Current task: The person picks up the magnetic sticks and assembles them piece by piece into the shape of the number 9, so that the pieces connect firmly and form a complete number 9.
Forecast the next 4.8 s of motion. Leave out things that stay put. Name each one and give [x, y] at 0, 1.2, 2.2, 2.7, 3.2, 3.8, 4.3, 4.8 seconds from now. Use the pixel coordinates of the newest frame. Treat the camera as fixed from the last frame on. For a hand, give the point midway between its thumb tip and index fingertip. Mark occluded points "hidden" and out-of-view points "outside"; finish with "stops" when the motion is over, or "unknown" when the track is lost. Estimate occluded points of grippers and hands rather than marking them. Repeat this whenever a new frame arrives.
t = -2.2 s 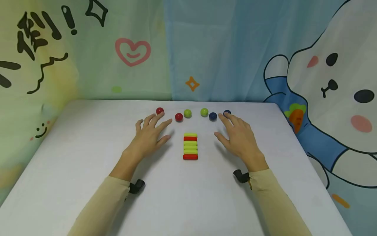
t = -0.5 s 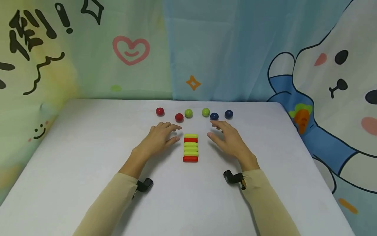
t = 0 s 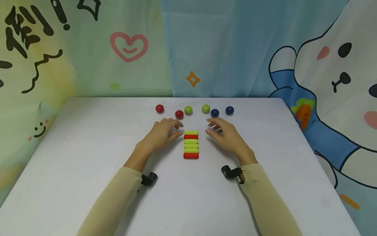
right hand: [211, 126] [200, 130] [200, 130] [200, 129] [201, 128] stops

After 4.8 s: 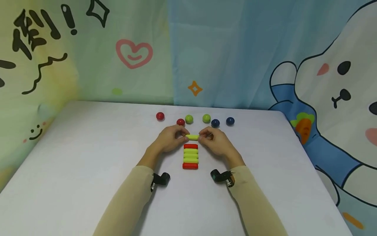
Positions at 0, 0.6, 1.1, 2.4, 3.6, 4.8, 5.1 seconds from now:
dark blue magnetic ball: [215, 123] [215, 123] [215, 123] [216, 124] [211, 132] [204, 137] [204, 136]
right hand: [204, 136] [213, 127] [215, 120] [217, 123] [213, 132] [207, 137] [206, 136]

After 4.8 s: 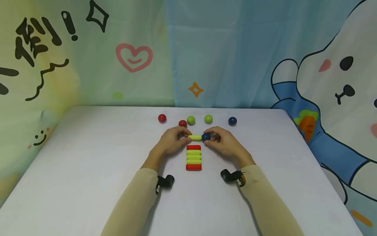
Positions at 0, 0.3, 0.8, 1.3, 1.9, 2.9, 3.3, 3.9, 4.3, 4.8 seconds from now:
red magnetic ball: [183, 124] [183, 124] [183, 124] [183, 124] [183, 124] [182, 126] [180, 128] [181, 132] [182, 134] [184, 135]
left hand: [195, 137] [195, 136] [195, 135] [194, 132] [190, 125] [190, 127] [189, 128] [189, 132] stops

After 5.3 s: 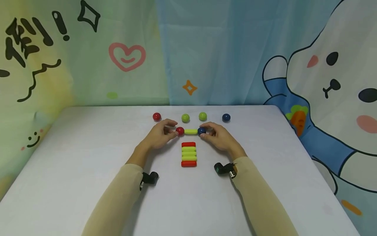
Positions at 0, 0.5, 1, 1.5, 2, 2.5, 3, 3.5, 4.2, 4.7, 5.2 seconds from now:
red magnetic stick: [188, 144] [188, 144] [188, 144] [188, 144] [188, 144] [188, 144] [189, 144] [187, 143] [188, 136] [185, 135] [179, 135]
left hand: [182, 129] [180, 132] [185, 136] [190, 138] [193, 141] [194, 144] [195, 143] [195, 143] [195, 137] [191, 134] [186, 133]

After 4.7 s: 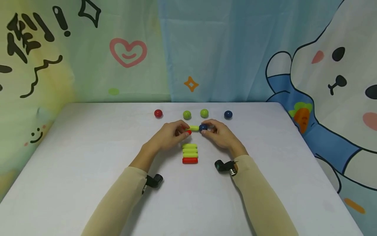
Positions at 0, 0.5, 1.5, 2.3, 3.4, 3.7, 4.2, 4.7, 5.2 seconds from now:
red magnetic stick: [186, 132] [180, 132] [175, 139] [178, 137] [180, 135] stops
left hand: [193, 131] [187, 131] [180, 139] [183, 137] [185, 134] [184, 132] [183, 131] [175, 122] [167, 117]

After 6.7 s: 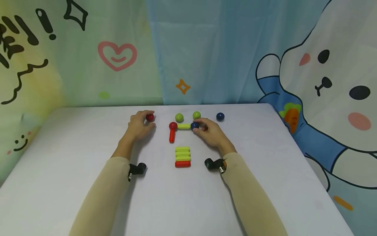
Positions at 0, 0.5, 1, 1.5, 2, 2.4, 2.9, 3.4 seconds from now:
red magnetic ball: [150, 117] [148, 123] [152, 128] [153, 135] [157, 139] [159, 142] [161, 144] [166, 144]
left hand: [159, 118] [158, 122] [160, 127] [162, 134] [165, 139] [167, 142] [169, 144] [169, 141]
right hand: [199, 125] [198, 125] [196, 123] [186, 126] [178, 130] stops

